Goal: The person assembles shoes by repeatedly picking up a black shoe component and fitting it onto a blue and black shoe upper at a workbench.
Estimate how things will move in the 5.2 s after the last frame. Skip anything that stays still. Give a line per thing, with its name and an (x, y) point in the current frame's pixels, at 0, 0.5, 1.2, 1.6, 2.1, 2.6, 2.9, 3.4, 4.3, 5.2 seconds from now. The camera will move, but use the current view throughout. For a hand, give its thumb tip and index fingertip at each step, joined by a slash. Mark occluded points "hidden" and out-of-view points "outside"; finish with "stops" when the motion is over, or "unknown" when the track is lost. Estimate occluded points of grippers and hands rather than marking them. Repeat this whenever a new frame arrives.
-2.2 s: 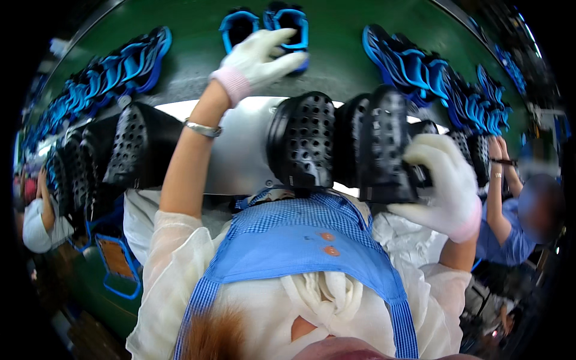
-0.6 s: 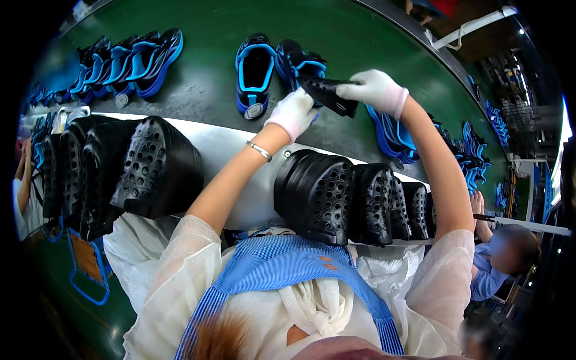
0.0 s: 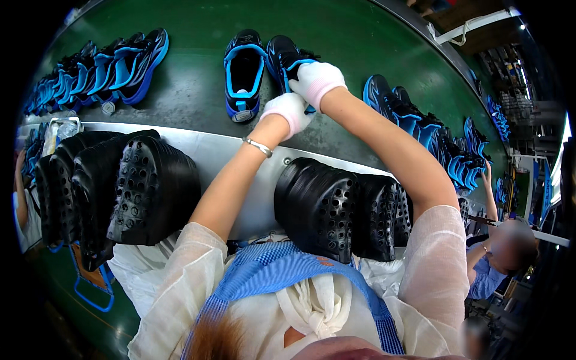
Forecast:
black perforated shoe insert: (331, 214) (331, 214) (331, 214) (331, 214) (331, 214) (343, 199) (357, 213) (385, 141) (393, 114) hidden
blue and black sneaker: (288, 67) (283, 66) (280, 71) (291, 74) (296, 81) (309, 73) stops
blue and black sneaker: (385, 103) (385, 103) (385, 103) (385, 103) (385, 103) (385, 103) (385, 103) (385, 103) (374, 105) (360, 97)
left hand: (312, 114)/(302, 109) (308, 114)/(299, 104) (303, 109)/(284, 109) (303, 102)/(287, 102) (296, 84)/(295, 56) (325, 112)/(322, 89) (354, 119)/(347, 103) (403, 88)/(406, 94) (373, 136)/(376, 126) (362, 144)/(354, 135)
right hand: (296, 83)/(303, 83) (295, 86)/(294, 82) (273, 75)/(269, 67) (317, 98)/(320, 93) (405, 249)/(416, 229) (358, 246)/(375, 229) (377, 259)/(398, 239) (415, 201)/(423, 167) (412, 124)/(416, 125) (367, 103)/(369, 103)

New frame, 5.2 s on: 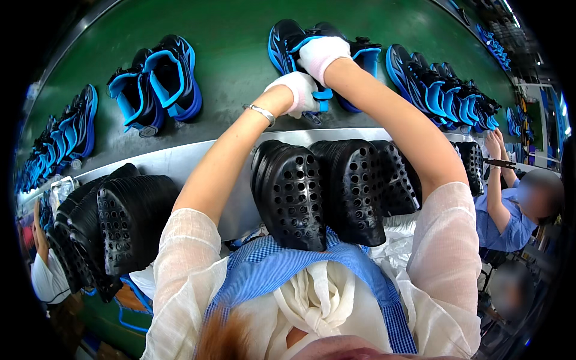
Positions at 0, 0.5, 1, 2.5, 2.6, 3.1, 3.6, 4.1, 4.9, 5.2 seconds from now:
black perforated shoe insert: (356, 191) (356, 191) (356, 191) (381, 82) (378, 87) (367, 74) hidden hidden hidden hidden
blue and black sneaker: (292, 58) (300, 59) (270, 60) (242, 69) stops
blue and black sneaker: (360, 67) (360, 67) (360, 67) (360, 67) (360, 67) (339, 66) (325, 64) (318, 65) (273, 67) (273, 70)
blue and black sneaker: (409, 83) (409, 83) (409, 83) (409, 83) (409, 83) (409, 83) (409, 83) (409, 83) (409, 83) (385, 83)
blue and black sneaker: (432, 88) (432, 88) (432, 88) (432, 88) (432, 88) (432, 88) (432, 88) (432, 88) (432, 97) (413, 92)
left hand: (314, 108)/(305, 101) (326, 99)/(304, 100) (297, 68)/(279, 70) (380, 76)/(381, 75) (374, 71)/(377, 75) (349, 115)/(349, 89) (351, 109)/(340, 102) (342, 108)/(335, 100) (287, 103)/(275, 90) (292, 101)/(281, 95)
right hand: (304, 61)/(310, 60) (310, 57)/(313, 56) (403, 216)/(410, 183) (399, 128)/(413, 113) (396, 117)/(408, 112) (384, 72)/(397, 74) (331, 68)/(330, 67) (322, 64)/(322, 62) (429, 100)/(439, 98) (395, 88)/(401, 90)

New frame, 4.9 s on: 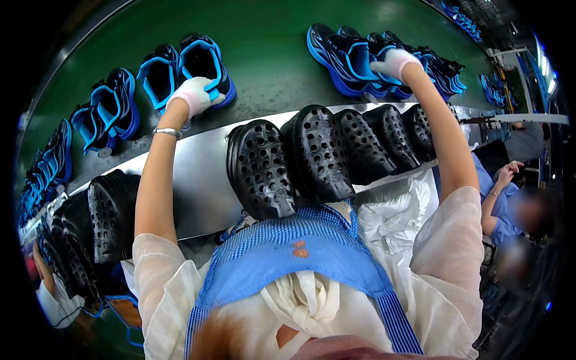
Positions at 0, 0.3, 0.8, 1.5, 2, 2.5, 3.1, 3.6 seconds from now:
black perforated shoe insert: (265, 168) (265, 168) (265, 168) (269, 160) (245, 73) (283, 62) hidden hidden
blue and black sneaker: (207, 68) (208, 71) (211, 84) (173, 76) stops
blue and black sneaker: (342, 61) (320, 58) (251, 46) (251, 46) (251, 46) (251, 46) (246, 52) (241, 52)
blue and black sneaker: (373, 61) (355, 61) (290, 75) stops
left hand: (225, 97)/(215, 89) (229, 94)/(221, 92) (219, 94)/(209, 74) (219, 64)/(228, 59) (217, 41)/(230, 35) (261, 86)/(260, 65) (279, 81)/(277, 75) (277, 96)/(269, 88)
right hand: (374, 65)/(387, 63) (338, 62)/(347, 62) (289, 140)/(283, 113) (323, 205)/(306, 152) (256, 109)/(277, 77) (295, 64)/(310, 63) (268, 52)/(278, 54) (272, 64)/(271, 60)

